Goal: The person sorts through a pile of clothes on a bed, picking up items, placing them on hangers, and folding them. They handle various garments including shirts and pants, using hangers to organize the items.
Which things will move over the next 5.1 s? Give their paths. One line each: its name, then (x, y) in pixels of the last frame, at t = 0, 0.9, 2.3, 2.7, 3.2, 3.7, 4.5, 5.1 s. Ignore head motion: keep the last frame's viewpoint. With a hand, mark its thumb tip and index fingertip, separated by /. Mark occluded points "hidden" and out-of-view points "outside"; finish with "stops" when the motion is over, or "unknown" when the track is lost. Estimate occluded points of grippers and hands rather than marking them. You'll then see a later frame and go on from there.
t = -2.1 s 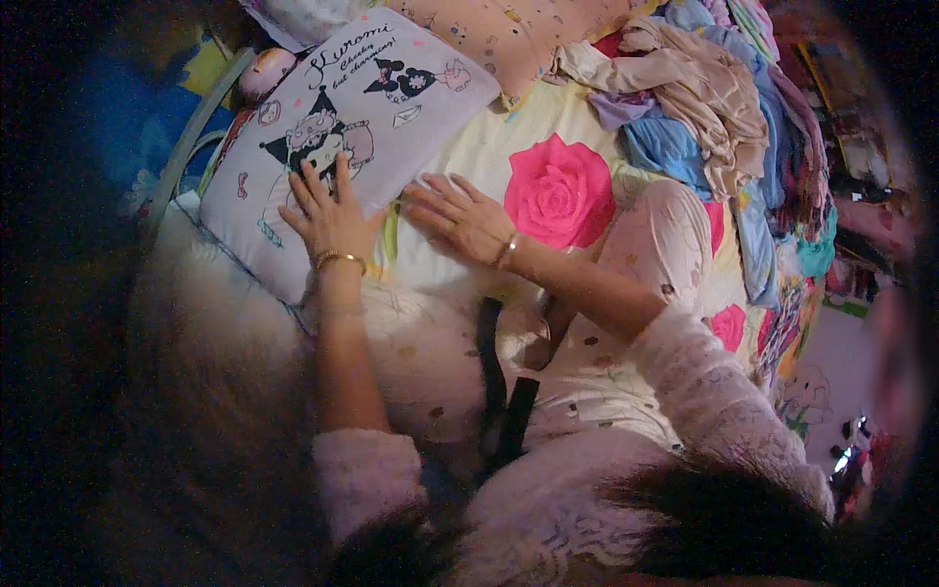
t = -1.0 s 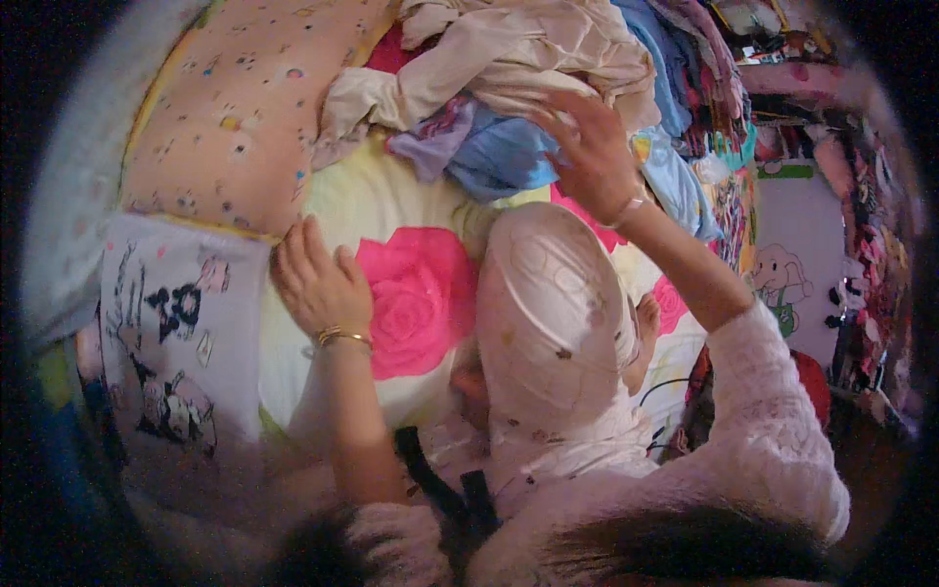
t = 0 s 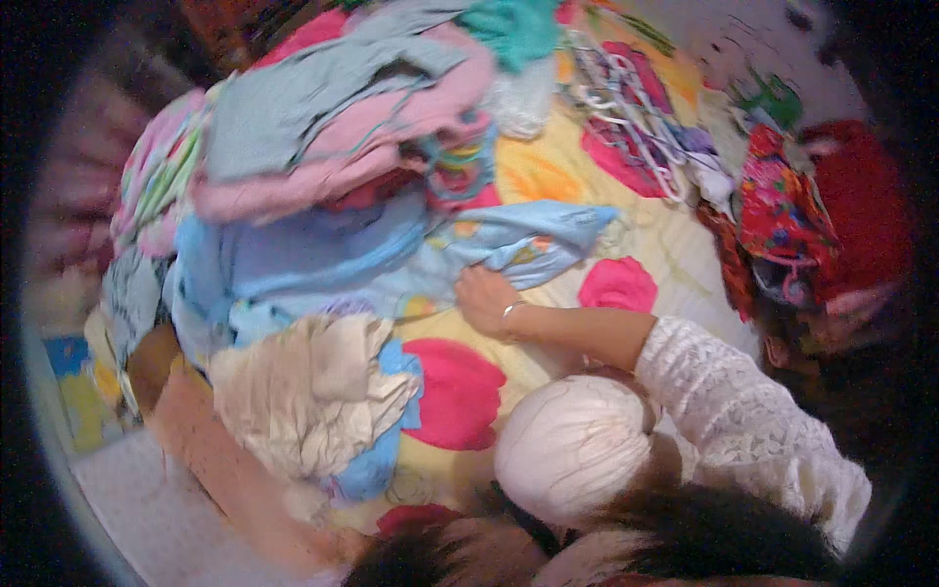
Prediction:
red floral garment on pink hanger: (781, 208) (781, 208) (761, 216) (822, 153) (671, 139) (719, 147) (826, 94) (801, 85)
pale green garment on purple hanger: (722, 125) (722, 125) (722, 125) (722, 125) (722, 125) (765, 156) (760, 148) (755, 141)
left hand: (342, 505)/(334, 504) (580, 192)/(547, 197) (487, 61)/(462, 45) (671, 151)/(663, 128) (647, 124)/(657, 138) (684, 109)/(703, 123) (770, 128)/(750, 117) (804, 116)/(792, 98)
right hand: (466, 302)/(465, 293) (645, 170)/(663, 139) (796, 237)/(802, 237) (845, 164)/(840, 157) (759, 232)/(759, 238) (820, 187)/(804, 192) (864, 139)/(860, 147) (829, 165)/(831, 171)

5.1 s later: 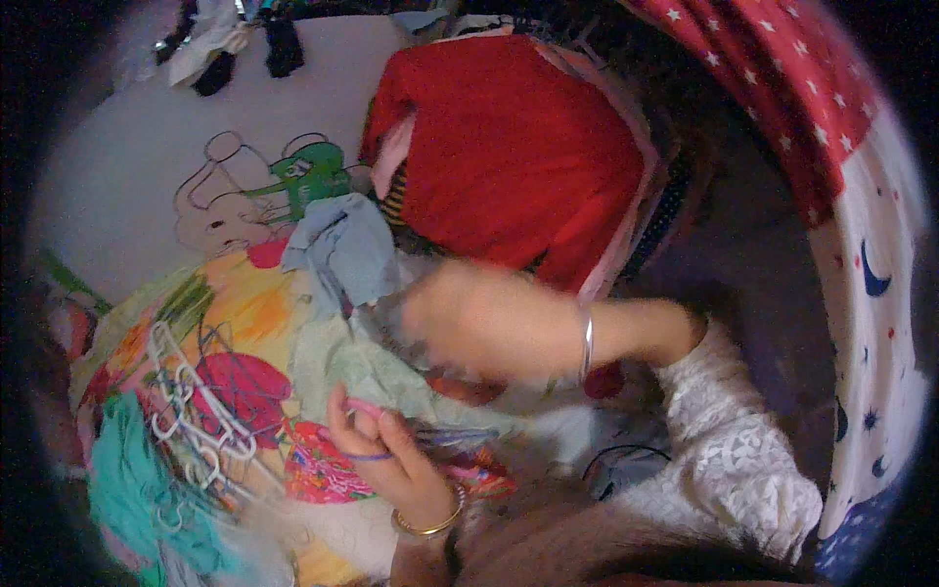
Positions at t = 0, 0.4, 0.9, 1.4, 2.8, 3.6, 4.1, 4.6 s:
red floral garment on pink hanger: (345, 467) (343, 428) (341, 414) (390, 337) (487, 163) (519, 268) stops
pale green garment on purple hanger: (359, 374) (332, 343) (332, 344) hidden (402, 260) (466, 239) (429, 258) (429, 258)
purple and white bunny shirt: (331, 394) (331, 394) (331, 394) (331, 394) (331, 394) (331, 394) (331, 394) (377, 352)
cream dress with grey tulle skirt: (403, 316) (403, 316) (403, 316) (403, 316) (403, 316) (403, 316) (369, 399) outside
left hand: (376, 414)/(334, 385) (407, 374)/(382, 349) (421, 354)/(384, 319) (584, 252)/(586, 201) (410, 434)/(408, 423) (394, 488)/(391, 482) (381, 498)/(392, 482) outside
right hand: (447, 347)/(455, 337) (510, 72)/(515, 40) (547, 79)/(553, 46) (524, 317)/(502, 286) (432, 168)/(403, 138) (480, 253)/(472, 234) (414, 440)/(391, 424) (435, 352)/(422, 324)

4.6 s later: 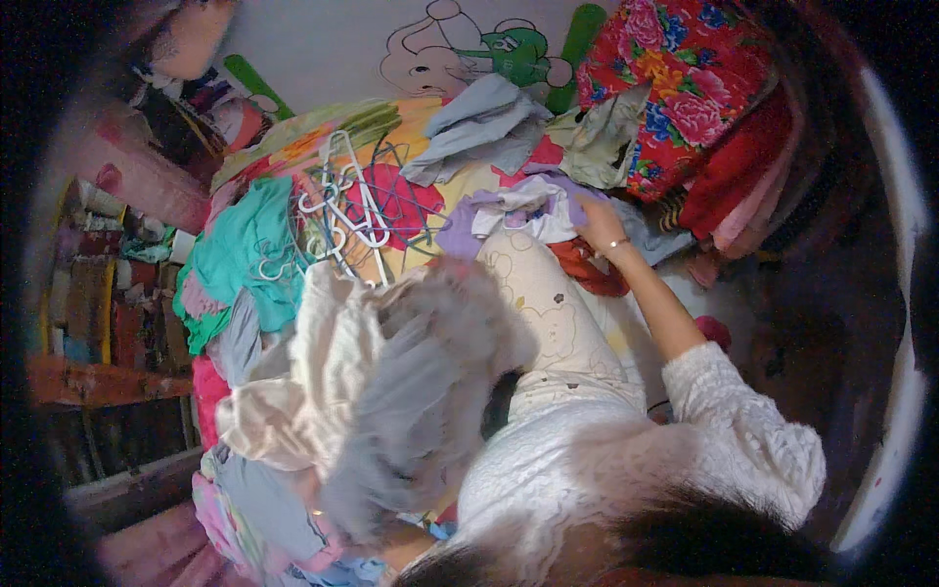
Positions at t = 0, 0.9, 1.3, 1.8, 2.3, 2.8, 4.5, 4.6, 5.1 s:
purple and white bunny shirt: (525, 210) (457, 198) (464, 380) (469, 373) (470, 304) (473, 347) (470, 340) (456, 345) (420, 340)
cream dress with grey tulle skirt: (381, 382) (334, 364) stops
left hand: (304, 454)/(311, 435) (374, 344)/(405, 311) (362, 375)/(399, 342) (392, 420)/(402, 405) (360, 420)/(351, 387) (406, 352)/(389, 341) (431, 375)/(422, 369) (413, 388)/(404, 381) (360, 341)/(358, 322)
right hand: (574, 224)/(573, 197) (494, 340)/(468, 312) (490, 350)/(471, 321) (460, 321)/(452, 297) (634, 244)/(625, 240) (473, 289)/(471, 283) (371, 211)/(375, 213) (364, 203)/(367, 208) (485, 154)/(476, 148)

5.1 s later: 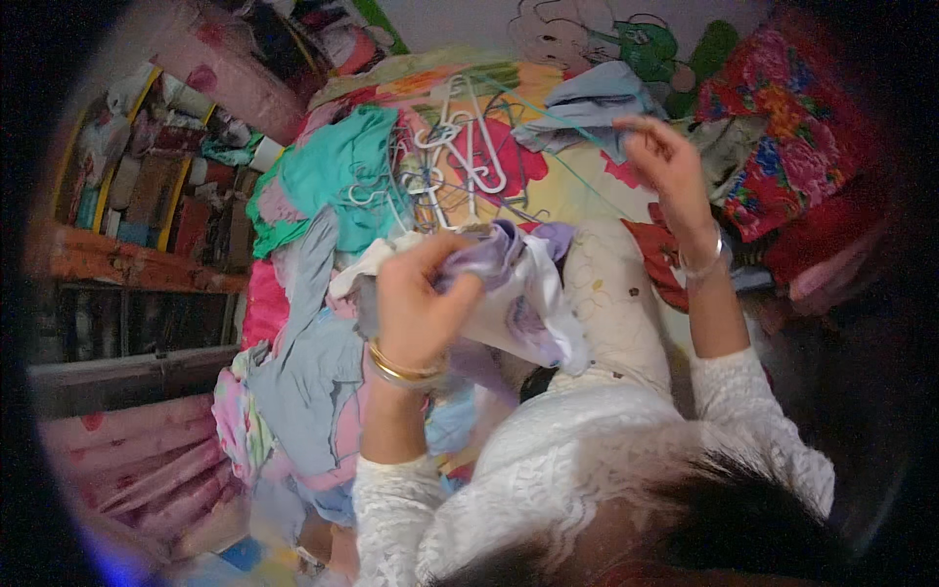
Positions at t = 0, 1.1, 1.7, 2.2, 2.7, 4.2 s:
purple and white bunny shirt: (514, 293) (510, 225) (510, 240) (475, 215) (520, 150) (698, 237)
teal wire hanger: (590, 154) (675, 117) (620, 56) outside (536, 23) (730, 286)
left hand: (468, 275)/(469, 257) (488, 130)/(500, 115) (470, 125)/(484, 104) (370, 73)/(391, 65) (315, 56)/(309, 52) (591, 3)/(768, 15)
right hand: (627, 139)/(619, 131) (863, 91)/(836, 100) (819, 25)/(773, 50) (582, 2)/(609, 53) (642, 40)/(681, 85) (730, 291)/(728, 296)

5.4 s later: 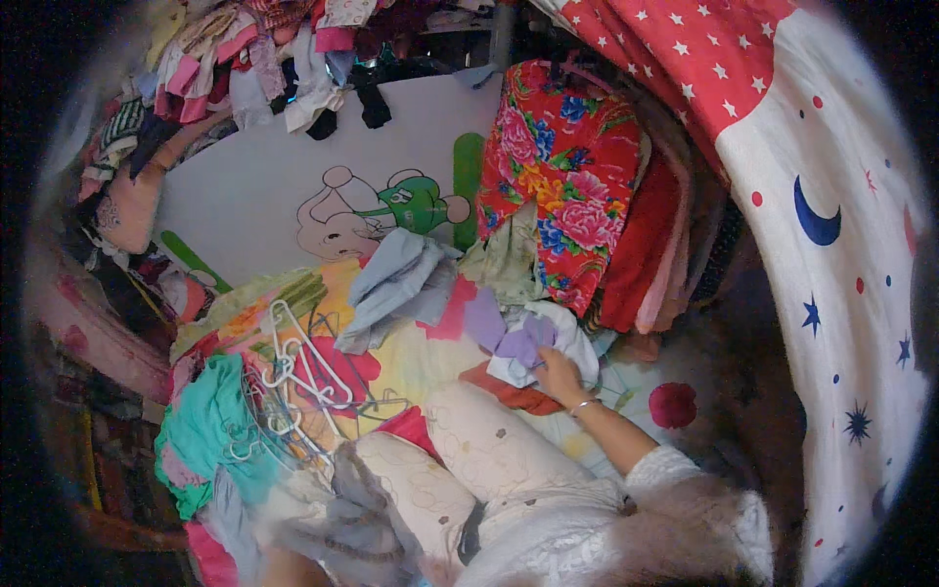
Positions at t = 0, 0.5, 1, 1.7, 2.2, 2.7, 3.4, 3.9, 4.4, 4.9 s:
purple and white bunny shirt: (531, 338) (521, 344) (437, 436) (453, 431) (466, 436) (483, 470) (469, 479) (296, 525) (307, 545) (274, 522)
teal wire hanger: hidden (535, 258) (494, 346) (525, 340) (535, 363) (543, 384) (511, 327) (527, 346) (354, 474) (259, 378)
left hand: outside/(171, 492) (256, 545)/(238, 473) (375, 467)/(351, 442) (486, 482)/(486, 472) (439, 491)/(433, 480) (442, 475)/(431, 478) (434, 488)/(431, 482) (264, 412)/(243, 390) (221, 398)/(203, 396) (123, 394)/(141, 398)
right hand: (535, 371)/(537, 349) (542, 327)/(546, 308) (526, 356)/(516, 343) (551, 353)/(546, 344) (490, 412)/(491, 400) (570, 402)/(570, 394) (576, 348)/(558, 350) (707, 309)/(674, 297) (730, 309)/(678, 276) (375, 395)/(361, 407)

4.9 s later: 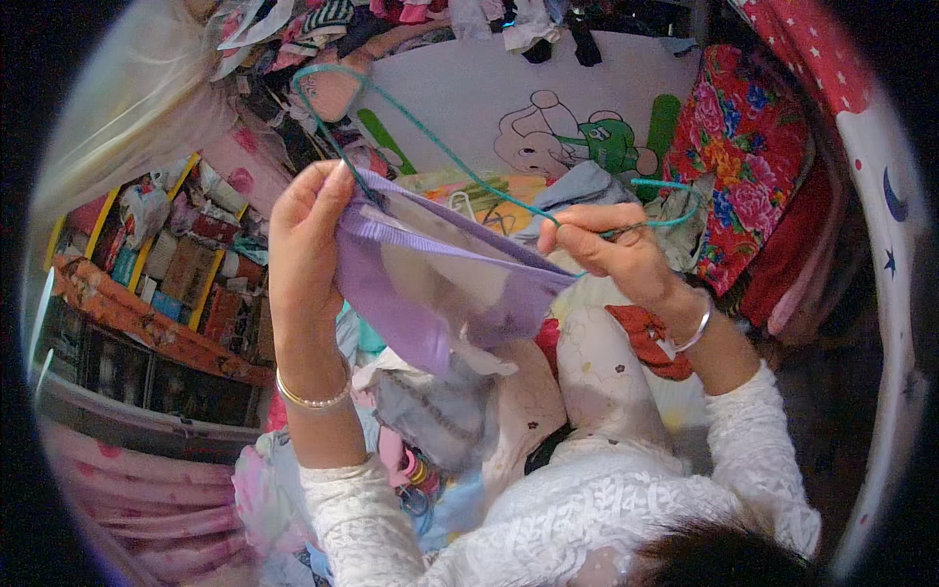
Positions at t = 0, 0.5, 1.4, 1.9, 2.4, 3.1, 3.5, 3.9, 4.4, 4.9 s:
purple and white bunny shirt: (440, 286) (513, 353) (560, 278) (608, 253) (690, 232) (701, 170) (705, 177) stops
cream dress with grey tulle skirt: (433, 411) (433, 411) (433, 411) (433, 411) (433, 411) (433, 411) (383, 369) (403, 367) (469, 417) (468, 416)
teal wire hanger: (477, 191) (523, 250) (572, 234) (582, 218) (727, 129) hidden hidden hidden hidden hidden
left hand: (345, 168)/(358, 179) (436, 306)/(432, 289) (432, 222)/(433, 218) (486, 220)/(475, 221) (519, 303)/(515, 303) (504, 397)/(503, 399) (463, 423)/(436, 410) (436, 431)/(423, 417) (397, 500)/(392, 502) (480, 402)/(474, 400)
right hand: (563, 232)/(546, 242) (607, 275)/(555, 250) (658, 258)/(609, 242) (622, 237)/(602, 231) (742, 114)/(733, 121) (734, 71)/(732, 52) (673, 196)/(664, 173) (494, 372)/(475, 365) (670, 376)/(663, 362) (519, 401)/(514, 392)

